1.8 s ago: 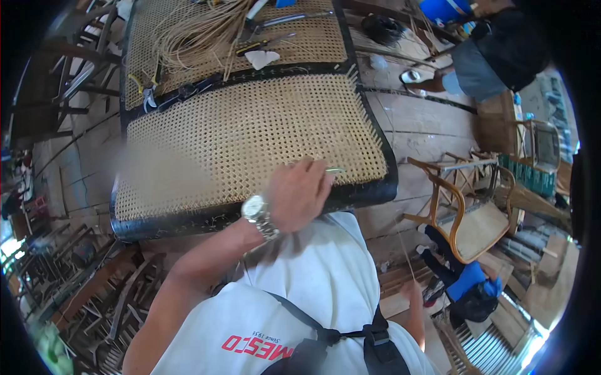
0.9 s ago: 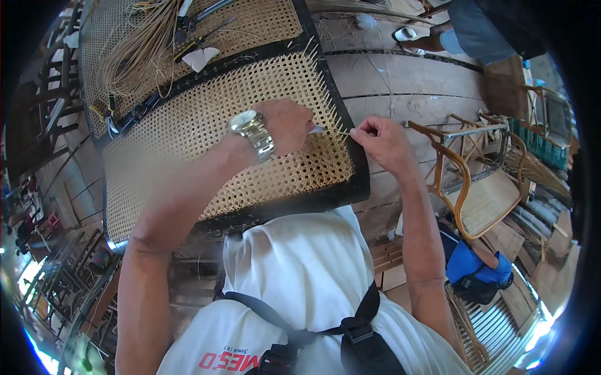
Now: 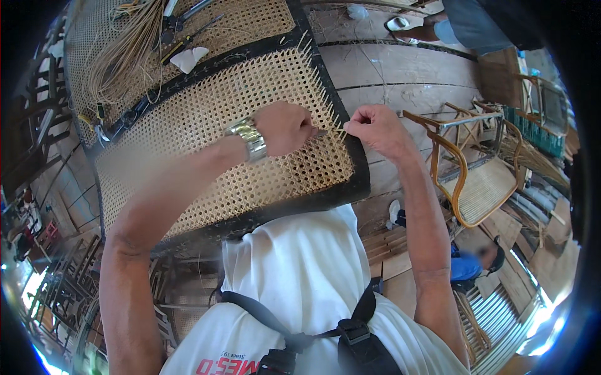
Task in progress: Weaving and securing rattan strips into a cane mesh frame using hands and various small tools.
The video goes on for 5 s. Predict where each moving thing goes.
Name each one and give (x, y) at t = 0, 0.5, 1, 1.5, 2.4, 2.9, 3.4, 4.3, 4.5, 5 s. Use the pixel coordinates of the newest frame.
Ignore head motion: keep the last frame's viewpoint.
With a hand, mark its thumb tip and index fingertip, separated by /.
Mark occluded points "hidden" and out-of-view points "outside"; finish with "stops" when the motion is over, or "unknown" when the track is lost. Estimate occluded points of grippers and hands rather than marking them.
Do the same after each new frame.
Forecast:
small metal weaving tool: (316, 132) (297, 129) (299, 129) (278, 100) (239, 48) (275, 41) (311, 130) (315, 127) (292, 131) (295, 141)
thin rattan strip: (338, 129) (335, 129) (332, 128) (345, 132) (260, 79) (344, 126) (339, 126) (342, 123) (340, 121) (338, 126)
left hand: (312, 129)/(302, 131) (307, 126)/(297, 138) (321, 134)/(308, 137) (318, 123)/(287, 120) (240, 59)/(232, 64) (288, 63)/(267, 66) (302, 126)/(290, 126) (309, 133)/(293, 139) (303, 128)/(295, 137) (319, 131)/(301, 141)
right hand: (349, 128)/(355, 133) (343, 128)/(352, 131) (345, 127)/(353, 129) (359, 138)/(358, 126) (415, 176)/(415, 180) (348, 106)/(345, 105) (360, 124)/(360, 126) (357, 114)/(363, 116) (351, 114)/(355, 112) (348, 120)/(352, 119)

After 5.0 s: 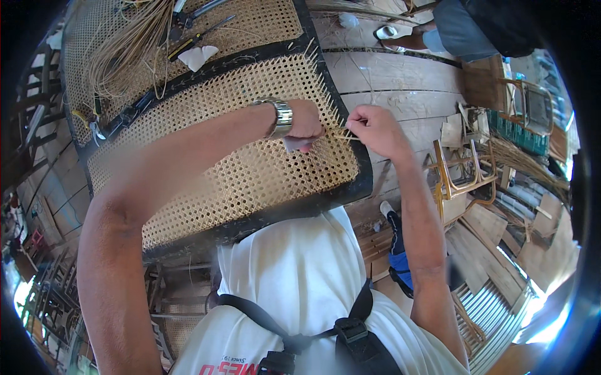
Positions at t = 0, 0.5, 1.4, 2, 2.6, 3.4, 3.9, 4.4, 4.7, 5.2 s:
small metal weaving tool: (300, 142) (303, 133) (307, 128) (310, 124) (298, 126) (283, 130) (297, 126) (285, 127) (284, 122) (283, 114)
thin rattan strip: (340, 128) (330, 132) (272, 93) (331, 124) (336, 116) (320, 124) (331, 122) (321, 124) (299, 114) (267, 99)
left hand: (323, 134)/(306, 143) (321, 126)/(301, 139) (201, 56)/(177, 67) (302, 121)/(292, 124) (298, 121)/(290, 123) (303, 130)/(298, 138) (308, 128)/(305, 137) (314, 129)/(300, 141) (289, 115)/(266, 111) (202, 81)/(196, 80)
right hand: (350, 123)/(353, 122) (338, 127)/(341, 127) (332, 120)/(331, 119) (343, 122)/(345, 125) (344, 115)/(347, 115) (329, 122)/(333, 121) (340, 119)/(344, 120) (328, 120)/(333, 120) (316, 120)/(334, 126) (337, 129)/(336, 125)

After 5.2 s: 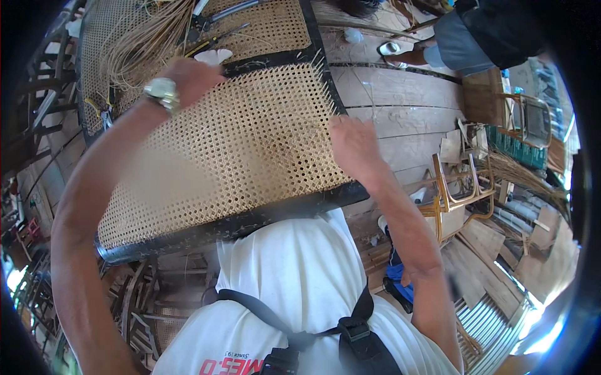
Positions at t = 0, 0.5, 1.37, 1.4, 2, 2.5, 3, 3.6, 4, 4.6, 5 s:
small metal weaving tool: (291, 117) (291, 108) (240, 88) (230, 88) hidden hidden hidden (319, 118) (298, 120) hidden hidden
thin rattan strip: (277, 104) (349, 134) (362, 156) (363, 158) (264, 108) (254, 94) (259, 82) (353, 141) (319, 124) (333, 131) (329, 131)
left hand: (219, 82)/(213, 81) (299, 117)/(285, 108) (261, 103)/(239, 103) (251, 98)/(230, 99) (227, 82)/(225, 89) (232, 77)/(224, 80) (201, 63)/(191, 71) (333, 132)/(337, 126) (290, 116)/(284, 117) (304, 125)/(294, 122) (294, 124)/(289, 121)
right hand: (341, 135)/(340, 132) (356, 132)/(365, 138) (406, 203)/(411, 208) (412, 210)/(417, 213) (305, 120)/(304, 114) (300, 118)/(305, 119) (286, 88)/(286, 91) (352, 104)/(352, 102) (328, 123)/(333, 124) (333, 120)/(332, 120) (331, 120)/(331, 119)

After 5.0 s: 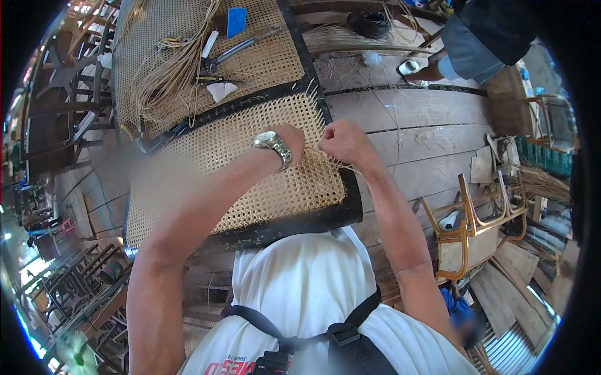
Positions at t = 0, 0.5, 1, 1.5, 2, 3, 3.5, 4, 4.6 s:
small metal weaving tool: hidden hidden hidden hidden (295, 154) (299, 142) (295, 135) (291, 128) (253, 110)
thin rattan strip: (326, 156) (327, 155) (332, 161) (327, 159) (308, 150) (308, 149) (273, 136) (344, 168) (369, 178)
left hand: (291, 151)/(289, 148) (294, 154)/(289, 152) (301, 151)/(295, 148) (286, 154)/(285, 148) (291, 149)/(279, 158) (299, 158)/(282, 153) (213, 119)/(203, 107) (298, 146)/(277, 142) (258, 123)/(245, 119)
right hand: (325, 144)/(328, 144) (329, 145)/(330, 146) (328, 147)/(327, 147) (326, 148)/(327, 147) (318, 146)/(320, 147) (318, 156)/(319, 151) (333, 159)/(338, 153) (356, 171)/(365, 181) (410, 205)/(410, 212)

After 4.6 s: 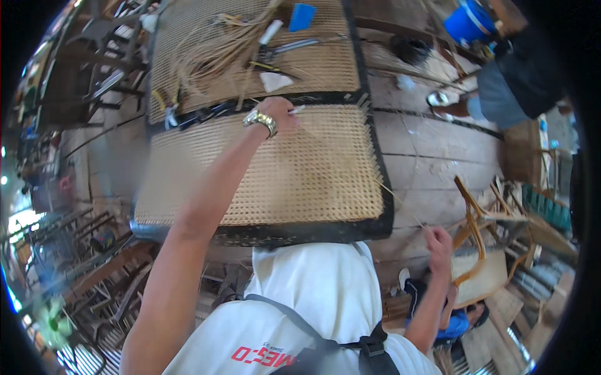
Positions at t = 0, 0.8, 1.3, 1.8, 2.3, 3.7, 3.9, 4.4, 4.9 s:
small metal weaving tool: (297, 110) (252, 97) (292, 126) (339, 165) hidden hidden hidden hidden (335, 155)
thin rattan strip: (396, 199) (293, 133) (293, 160) (346, 164) (346, 161) (333, 152) (328, 134) (339, 158) (336, 154)
left hand: (300, 124)/(286, 117) (258, 105)/(249, 106) (274, 98)/(261, 109) (336, 191)/(333, 180) (326, 151)/(323, 150) (327, 147)/(304, 145) (319, 127)/(302, 126) (321, 151)/(313, 150) (330, 157)/(318, 155)
right hand: (426, 230)/(425, 236) (328, 150)/(331, 150) (390, 126)/(384, 125) (356, 160)/(360, 160) (365, 160)/(364, 159) (338, 142)/(342, 143) (338, 139)/(338, 146) (345, 157)/(356, 161) (341, 154)/(345, 157)

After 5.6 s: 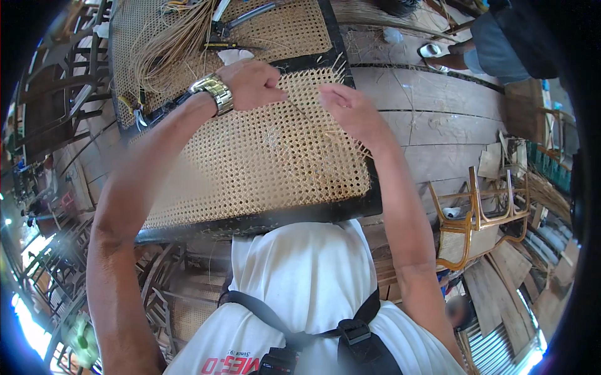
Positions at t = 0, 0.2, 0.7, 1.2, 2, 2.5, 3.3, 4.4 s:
small metal weaving tool: hidden hidden hidden (299, 124) (308, 107) (268, 83) (279, 82) (205, 93)
thin rattan strip: (302, 108) (307, 98) (318, 121) (306, 126) (322, 112) (299, 117) (306, 119) (250, 103)
left hand: (285, 98)/(260, 92) (297, 94)/(278, 91) (290, 121)/(286, 118) (314, 116)/(290, 130) (305, 119)/(291, 111) (269, 93)/(248, 93) (288, 96)/(267, 96) (216, 99)/(205, 106)
right hand: (319, 100)/(317, 99) (309, 103)/(311, 109) (323, 118)/(331, 122) (317, 121)/(323, 121) (323, 118)/(329, 124) (332, 136)/(341, 133) (331, 136)/(337, 134) (235, 73)/(225, 50)

